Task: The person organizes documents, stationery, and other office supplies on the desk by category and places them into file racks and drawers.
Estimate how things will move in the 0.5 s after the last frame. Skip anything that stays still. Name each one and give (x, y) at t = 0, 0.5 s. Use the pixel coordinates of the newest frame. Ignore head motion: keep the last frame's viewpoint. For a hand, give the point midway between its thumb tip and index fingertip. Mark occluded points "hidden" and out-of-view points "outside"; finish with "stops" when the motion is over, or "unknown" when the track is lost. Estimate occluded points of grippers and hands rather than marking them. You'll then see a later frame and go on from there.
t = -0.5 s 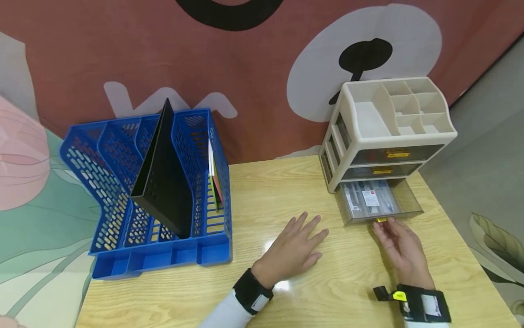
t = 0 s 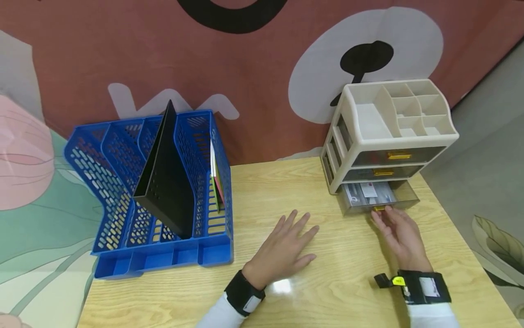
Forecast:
left hand: (320, 242) (305, 243)
right hand: (388, 207) (382, 195)

